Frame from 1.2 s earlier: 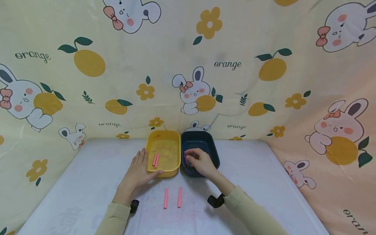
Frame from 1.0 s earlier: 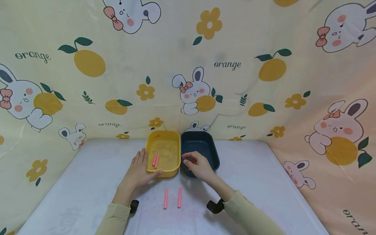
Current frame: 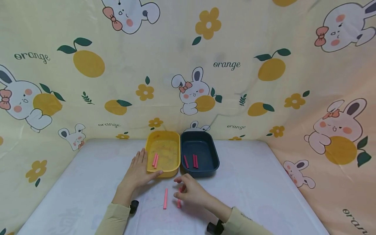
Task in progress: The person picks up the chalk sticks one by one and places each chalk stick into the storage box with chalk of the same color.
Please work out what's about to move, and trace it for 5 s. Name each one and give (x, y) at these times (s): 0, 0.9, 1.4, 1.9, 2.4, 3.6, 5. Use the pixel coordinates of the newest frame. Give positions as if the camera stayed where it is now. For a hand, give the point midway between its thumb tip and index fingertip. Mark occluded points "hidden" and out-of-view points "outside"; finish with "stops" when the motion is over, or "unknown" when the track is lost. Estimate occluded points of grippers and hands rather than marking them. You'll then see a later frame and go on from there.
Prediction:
pink chalk stick: (179, 199) (179, 198) (179, 197) (179, 196) (179, 197) (177, 194) (174, 166)
right hand: (178, 188) (178, 194) (178, 194) (178, 193) (178, 194) (178, 184) (181, 158)

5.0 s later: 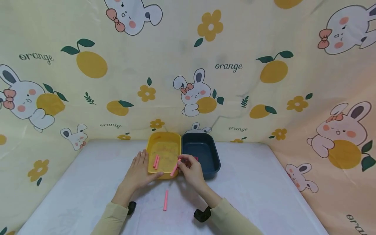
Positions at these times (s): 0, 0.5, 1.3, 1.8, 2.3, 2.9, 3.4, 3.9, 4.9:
pink chalk stick: (175, 168) (170, 164) (162, 165) (162, 165) (163, 164) (161, 164) stops
right hand: (181, 159) (176, 155) (168, 156) (166, 157) (166, 155) (167, 157) (164, 158) (164, 158) (161, 156)

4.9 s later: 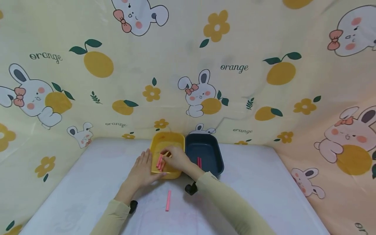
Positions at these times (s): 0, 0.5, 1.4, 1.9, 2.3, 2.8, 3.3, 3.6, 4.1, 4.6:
right hand: (165, 156) (169, 158) (171, 185) (168, 197) (167, 200) (167, 199) (168, 198) (169, 197) (171, 192) (173, 185)

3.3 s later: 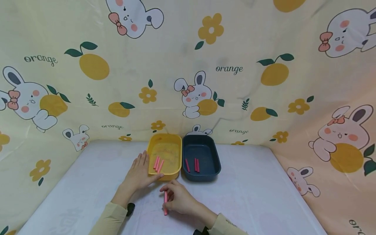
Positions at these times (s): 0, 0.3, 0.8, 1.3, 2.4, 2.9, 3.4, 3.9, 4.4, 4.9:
pink chalk stick: (166, 203) (166, 203) (166, 202) (166, 197) (170, 168) (165, 167) stops
right hand: (165, 199) (166, 198) (168, 193) (170, 187) (175, 161) (172, 157) (169, 161) stops

